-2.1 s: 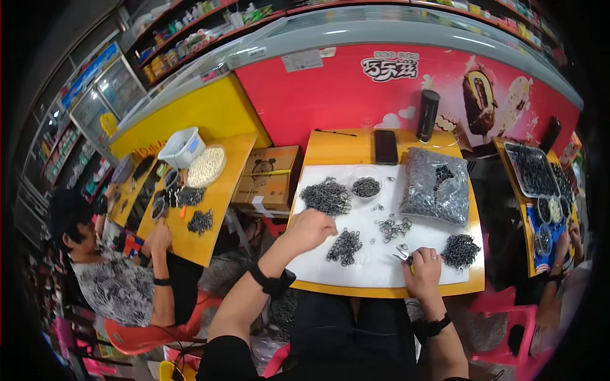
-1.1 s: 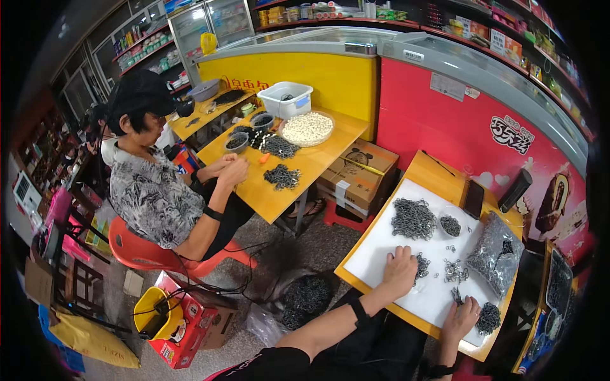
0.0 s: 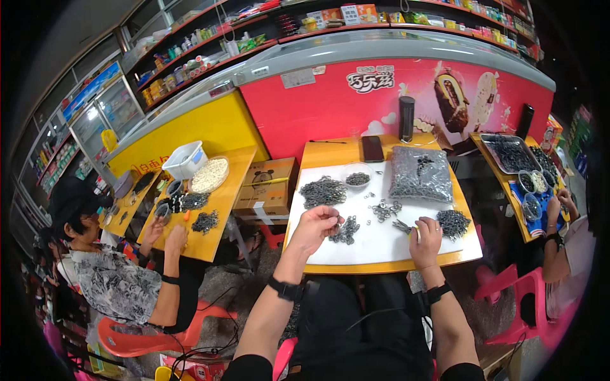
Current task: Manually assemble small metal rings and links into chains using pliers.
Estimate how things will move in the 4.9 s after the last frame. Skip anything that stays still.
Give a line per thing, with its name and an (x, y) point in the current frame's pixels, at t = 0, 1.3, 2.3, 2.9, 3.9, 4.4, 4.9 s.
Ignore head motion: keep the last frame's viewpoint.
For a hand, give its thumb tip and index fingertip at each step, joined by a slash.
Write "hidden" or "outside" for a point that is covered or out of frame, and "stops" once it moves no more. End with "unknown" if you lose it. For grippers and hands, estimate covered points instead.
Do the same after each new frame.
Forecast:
short dark metal chain: (336, 227) (376, 262) (367, 251) (370, 250) (374, 247) (376, 245) (378, 243)
left hand: (334, 218)/(335, 213) (367, 271)/(374, 266) (352, 267)/(352, 258) (360, 265)/(361, 253) (366, 262)/(367, 249) (371, 260)/(373, 245) (374, 248)/(373, 235)
right hand: (411, 231)/(414, 224) (382, 254)/(382, 252) (386, 247)/(382, 241) stops

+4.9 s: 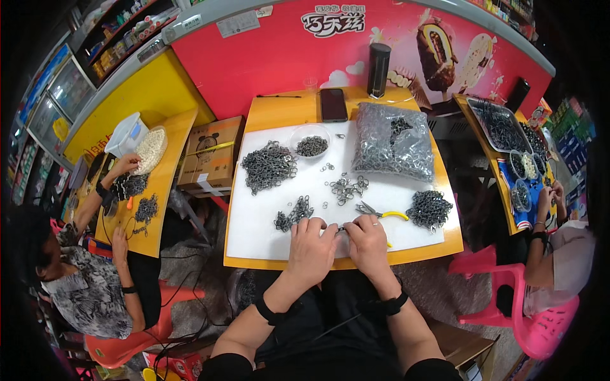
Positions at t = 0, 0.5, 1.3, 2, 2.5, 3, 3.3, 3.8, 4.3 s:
short dark metal chain: (340, 230) (333, 248) (300, 236) (316, 237) (314, 237) (328, 253) (317, 256) (323, 265) (319, 271)
left hand: (335, 238)/(334, 221) (328, 248)/(334, 244) (297, 240)/(300, 239) (313, 239)/(314, 241) (310, 238)/(313, 238) (320, 250)/(322, 249) (311, 253)/(314, 251) (315, 264)/(316, 264) (314, 270)/(323, 262)
right hand: (351, 233)/(346, 224) (342, 256)/(331, 248) (336, 209)/(335, 207) (344, 215)/(344, 216) (341, 223)/(343, 221) (333, 251)/(331, 253) (320, 256)/(324, 254) (326, 264)/(331, 253) (323, 274)/(321, 272)

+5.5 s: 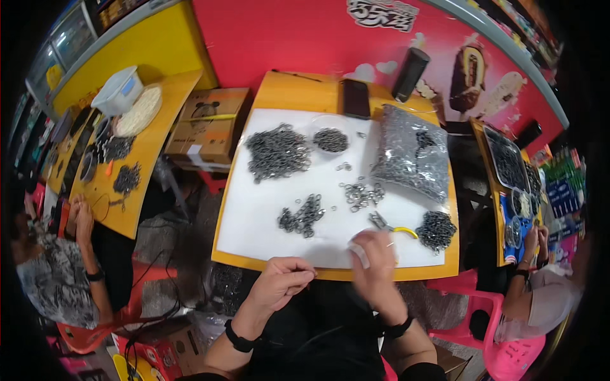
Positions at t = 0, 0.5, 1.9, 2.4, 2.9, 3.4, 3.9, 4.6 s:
yellow-handled pliers: (390, 230) (390, 230) (390, 230) (390, 230) (390, 230) (389, 230) (389, 231) (364, 292)
short dark metal chain: (315, 275) (316, 270) (340, 279) (343, 285) (346, 291) (319, 276) (325, 284) (327, 292)
left hand: (310, 271)/(315, 269) (310, 270)/(313, 268) (333, 271)/(335, 273) (343, 286)/(359, 279) (342, 289)/(343, 293) (317, 278)/(317, 275) (322, 283)/(320, 280) (324, 289)/(320, 287)
right hand: (344, 257)/(347, 249) (381, 216)/(380, 213) (341, 279)/(338, 281) (344, 296)/(337, 297) (345, 299)/(345, 303) (382, 243)/(390, 234) (380, 245)/(393, 232) (352, 299)/(367, 296)

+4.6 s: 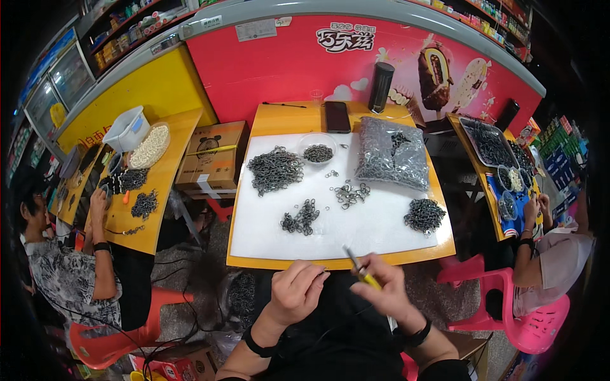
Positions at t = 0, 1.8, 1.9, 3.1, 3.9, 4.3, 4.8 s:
yellow-handled pliers: (361, 271) (359, 286) (359, 287) (354, 295) (354, 292) (354, 292) (373, 258)
short dark metal chain: (327, 272) (330, 273) (330, 273) (333, 273) (333, 274) (332, 272) (315, 258)
left hand: (324, 271)/(320, 268) (326, 274)/(325, 269) (326, 274)/(325, 269) (327, 279)/(328, 269) (323, 276)/(326, 268) (326, 274)/(326, 266) (302, 258)/(303, 254)
right hand: (353, 282)/(366, 278) (349, 296)/(355, 292) (347, 297)/(355, 294) (344, 299)/(358, 299) (344, 306)/(354, 302) (344, 303)/(360, 300) (361, 274)/(375, 269)

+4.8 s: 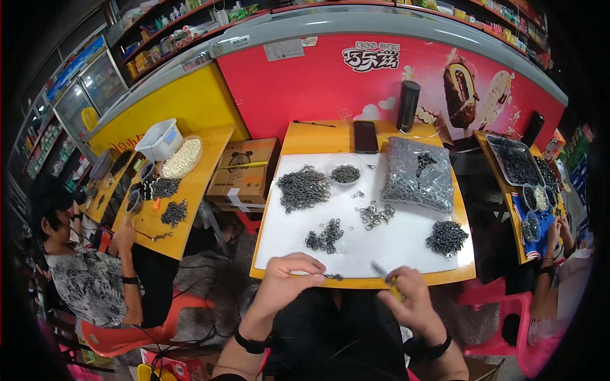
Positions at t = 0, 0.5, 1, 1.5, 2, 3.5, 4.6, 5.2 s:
yellow-handled pliers: (389, 280) (401, 234) (401, 241) (402, 228) (414, 226) (398, 231) stops
left hand: (320, 275)/(321, 272) (266, 201)/(262, 203) (369, 213)/(367, 211) (474, 348)/(461, 349) (451, 370)/(436, 366) (536, 275)/(511, 285) (480, 247)/(456, 264) (399, 253)/(398, 264)
right hand: (378, 294)/(392, 290) (393, 246)/(404, 243) (393, 251)/(404, 246) (391, 238)/(402, 239) (404, 235)/(412, 237) (387, 242)/(399, 240) (392, 242)/(402, 241) (392, 244)/(402, 243)

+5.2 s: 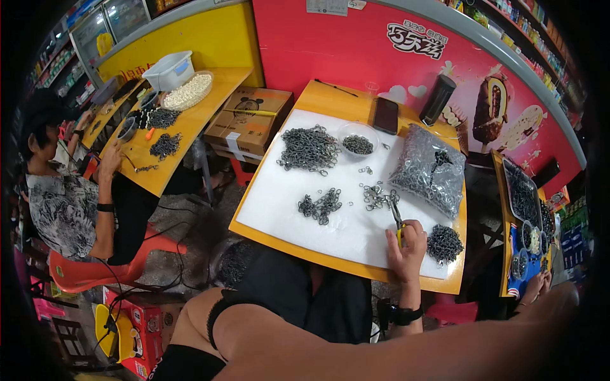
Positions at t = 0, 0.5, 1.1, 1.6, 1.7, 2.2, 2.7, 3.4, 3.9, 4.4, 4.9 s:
yellow-handled pliers: (399, 225) (400, 224) (399, 222) (404, 229) (398, 224) (398, 227) (397, 229) (394, 226) (394, 225) (386, 250) (353, 279)
short dark metal chain: hidden hidden hidden hidden hidden hidden hidden (318, 197) (323, 199) (334, 243) (336, 249)
left hand: (506, 235)/(450, 256) (375, 275)/(368, 277) (134, 323)/(127, 196) (302, 188)/(319, 150) (310, 201)/(316, 184) (307, 210)/(309, 201) (314, 193)/(316, 190) (322, 195)/(322, 191) (321, 175)/(325, 178) (330, 236)/(335, 240) (330, 246)/(335, 246)
right hand: (389, 232)/(399, 235) (391, 232)/(402, 236) (387, 231)/(399, 235) (390, 234)/(401, 238) (387, 232)/(398, 236) (386, 235)/(397, 235) (385, 236)/(396, 235) (383, 232)/(393, 234) (383, 231)/(394, 234) (373, 255)/(381, 258) (339, 288)/(347, 288)

